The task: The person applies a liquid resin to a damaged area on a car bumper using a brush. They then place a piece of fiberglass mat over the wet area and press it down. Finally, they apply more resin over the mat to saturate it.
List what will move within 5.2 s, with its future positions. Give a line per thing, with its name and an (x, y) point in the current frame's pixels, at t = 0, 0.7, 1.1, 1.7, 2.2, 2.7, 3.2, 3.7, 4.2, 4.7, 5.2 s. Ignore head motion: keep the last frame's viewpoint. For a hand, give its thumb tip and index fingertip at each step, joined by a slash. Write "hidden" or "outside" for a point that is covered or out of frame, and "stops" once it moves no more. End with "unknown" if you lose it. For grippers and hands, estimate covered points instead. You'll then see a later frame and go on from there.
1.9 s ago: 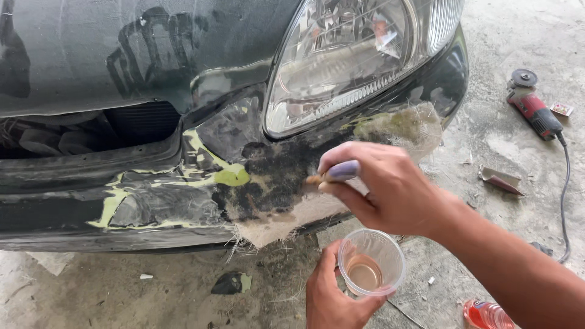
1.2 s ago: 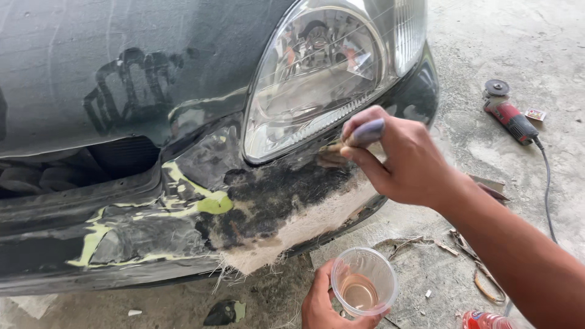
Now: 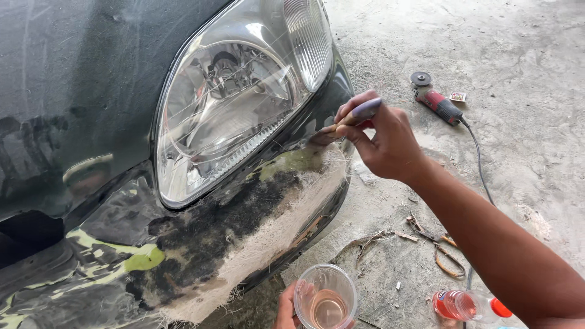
wooden paintbrush with purple handle tip: (346, 122) (352, 114) (319, 129) (359, 120) (373, 133) (406, 174) (372, 207) (363, 137) (353, 156) (350, 166) (363, 160)
clear plastic resin cup: (325, 300) (330, 300) (331, 297) (330, 296) (333, 297) (342, 269) (355, 238) (343, 228) (338, 279) (335, 290) (340, 297)
left hand: (354, 319)/(303, 281) (341, 311)/(308, 282) (358, 321)/(312, 281) (315, 290)/(309, 286) (359, 312)/(311, 279) (367, 290)/(321, 252) (383, 252)/(332, 222) (376, 242)/(316, 214) (367, 298)/(314, 262) (311, 277)/(317, 276) (353, 310)/(318, 279)
right hand: (341, 123)/(347, 118) (344, 119)/(350, 110) (315, 141)/(319, 134) (358, 126)/(362, 117) (362, 137)/(371, 125) (395, 181)/(399, 171) (369, 209)/(375, 197) (360, 136)/(370, 125) (345, 159)/(354, 146) (348, 173)/(357, 164) (352, 163)/(362, 150)

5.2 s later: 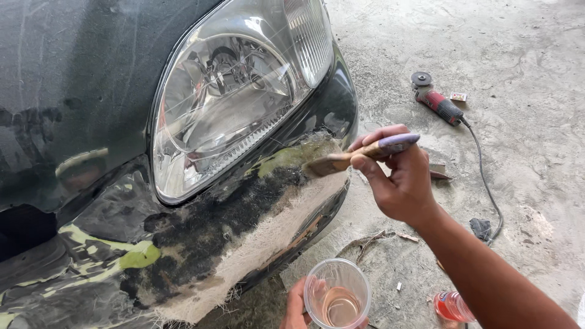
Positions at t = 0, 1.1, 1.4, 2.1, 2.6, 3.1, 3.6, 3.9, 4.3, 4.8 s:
wooden paintbrush with purple handle tip: (360, 155) (380, 131) (386, 124) (347, 115) (345, 106) (356, 129) (319, 203) (294, 216) (332, 186) (358, 176)
clear plastic resin cup: (337, 296) (335, 298) (334, 299) (335, 297) (341, 295) (343, 294) (337, 303) (339, 310) stops
left hand: (350, 309)/(315, 278) (366, 321)/(312, 279) (363, 322)/(310, 279) (309, 284)/(315, 284) (328, 297)/(315, 281) (369, 319)/(324, 276) (360, 327)/(314, 285) outside/(316, 290) stops
right hand: (349, 159)/(359, 145) (375, 134)/(388, 123) (374, 127)/(386, 115) (340, 120)/(348, 111) (338, 115)/(341, 106) (347, 137)/(351, 130) (310, 214)/(316, 200) (296, 217)/(300, 203) (325, 187)/(337, 172) (349, 176)/(365, 165)

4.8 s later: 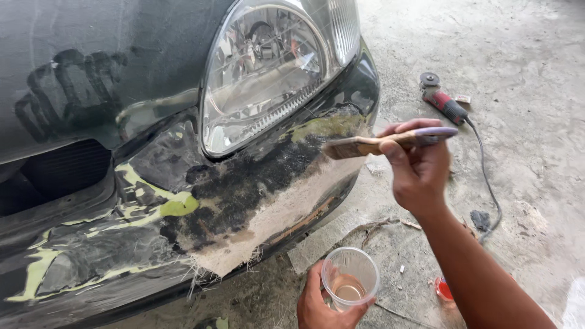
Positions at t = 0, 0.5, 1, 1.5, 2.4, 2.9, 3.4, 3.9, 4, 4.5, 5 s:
wooden paintbrush with purple handle tip: (388, 143) (398, 135) (411, 122) (387, 94) (346, 202) (310, 307) (331, 231) (357, 171) (352, 166) (332, 199) (321, 230)
clear plastic resin cup: (350, 280) (345, 278) (343, 280) (346, 277) (328, 299) (306, 302) (294, 273) (283, 249) (276, 247) (283, 284) (278, 302)
left hand: (370, 300)/(329, 262) (369, 300)/(325, 261) (366, 301)/(325, 265) (369, 301)/(325, 264) (349, 319)/(304, 279) (323, 321)/(288, 283) (320, 293)/(274, 260) (312, 266)/(260, 235) (307, 264)/(253, 233) (309, 302)/(259, 270) (303, 319)/(254, 288)
right hand: (379, 142)/(395, 132) (402, 131)/(414, 125) (410, 120)/(420, 116) (377, 99)/(389, 90) (335, 202)/(349, 192) (311, 313)/(309, 305) (330, 230)/(335, 219) (362, 161)/(365, 161) (357, 158)/(363, 154) (332, 206)/(344, 195) (314, 239)/(327, 231)

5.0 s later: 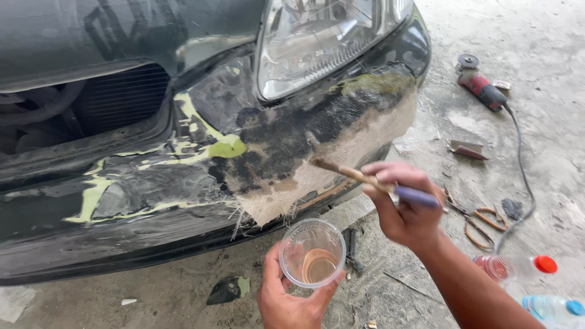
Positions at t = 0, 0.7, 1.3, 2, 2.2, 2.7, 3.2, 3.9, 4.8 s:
wooden paintbrush with purple handle tip: (373, 181) (379, 172) (368, 169) (363, 189) (360, 190) (329, 219) (286, 223) (296, 229) (277, 159)
clear plastic resin cup: (314, 256) (310, 257) (314, 259) (317, 265) (317, 264) (314, 262) (305, 264) (301, 274) (307, 271)
left hand: (340, 273)/(289, 242) (336, 277)/(286, 245) (340, 279)/(292, 247) (340, 279)/(293, 248) (341, 279)/(293, 248) (338, 281)/(294, 250) (329, 283)/(286, 253) (322, 288)/(280, 258) (330, 289)/(285, 257)
right hand: (364, 189)/(380, 182) (373, 182)/(392, 172) (365, 181)/(373, 170) (356, 193)/(370, 183) (353, 196)/(367, 186) (322, 222)/(330, 215) (289, 237)/(293, 229) (296, 235)/(298, 228) (268, 164)/(276, 150)

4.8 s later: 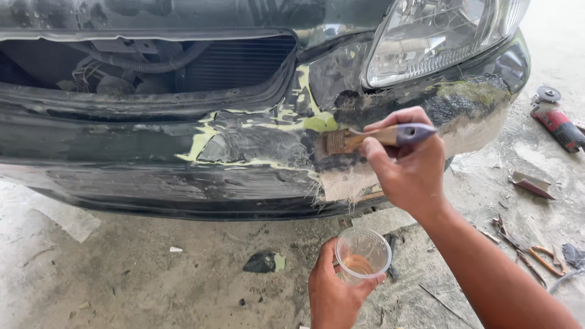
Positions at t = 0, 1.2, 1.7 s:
wooden paintbrush with purple handle tip: (378, 138) (369, 128) (435, 242)
clear plastic resin cup: (362, 256) (372, 257) (400, 246)
left hand: (383, 276)/(341, 238) (394, 278)/(353, 237) (419, 266)/(378, 223)
right hand: (366, 141)/(379, 130) (363, 129)/(381, 120) (436, 248)/(434, 238)

